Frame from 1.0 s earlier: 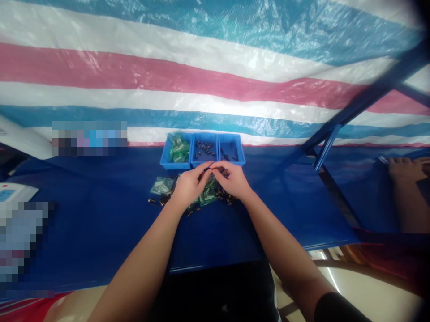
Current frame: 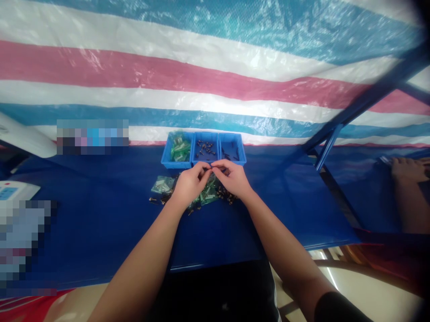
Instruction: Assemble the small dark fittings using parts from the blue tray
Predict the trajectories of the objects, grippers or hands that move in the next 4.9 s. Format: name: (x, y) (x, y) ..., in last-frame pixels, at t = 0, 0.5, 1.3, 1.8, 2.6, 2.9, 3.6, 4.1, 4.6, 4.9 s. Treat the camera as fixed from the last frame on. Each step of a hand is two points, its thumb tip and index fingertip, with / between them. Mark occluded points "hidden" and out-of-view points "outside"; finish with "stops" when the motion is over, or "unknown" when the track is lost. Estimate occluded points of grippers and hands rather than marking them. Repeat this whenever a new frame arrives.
small dark fitting: hidden hidden hidden hidden hidden (221, 173) (212, 167) stops
left hand: (211, 172)/(210, 169) (211, 172)/(210, 170) (205, 167)/(206, 167) (201, 166)/(202, 166) (204, 167)/(205, 167) (205, 168)/(207, 168) (210, 171)/(212, 167) stops
right hand: (215, 169)/(211, 166) (214, 170)/(211, 166) (215, 172)/(212, 169) (220, 172)/(214, 170) (223, 180)/(221, 180) (221, 177)/(221, 176) (214, 171)/(212, 167) (217, 173)/(214, 170) (216, 171)/(214, 168) (215, 171)/(214, 166)

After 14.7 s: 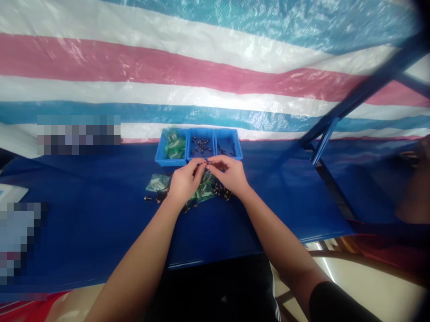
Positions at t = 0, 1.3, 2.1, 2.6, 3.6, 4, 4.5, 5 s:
right hand: (208, 167)/(207, 161) (208, 167)/(207, 162) (209, 167)/(207, 162) (208, 167)/(205, 162) (211, 167)/(205, 163) (209, 167)/(206, 162) (209, 165)/(206, 163) (208, 170)/(207, 170)

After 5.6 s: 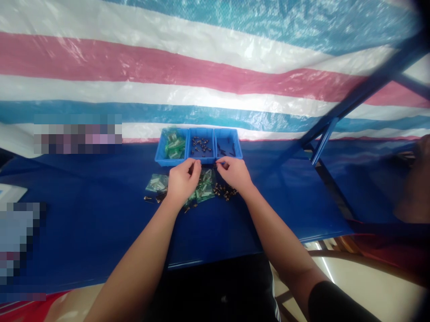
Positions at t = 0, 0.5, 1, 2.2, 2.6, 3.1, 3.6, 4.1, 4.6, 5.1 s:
left hand: (199, 163)/(201, 168) (201, 164)/(202, 169) (207, 169)/(207, 162) stops
right hand: (219, 166)/(216, 165) (219, 177)/(216, 176) (210, 163)/(209, 162) stops

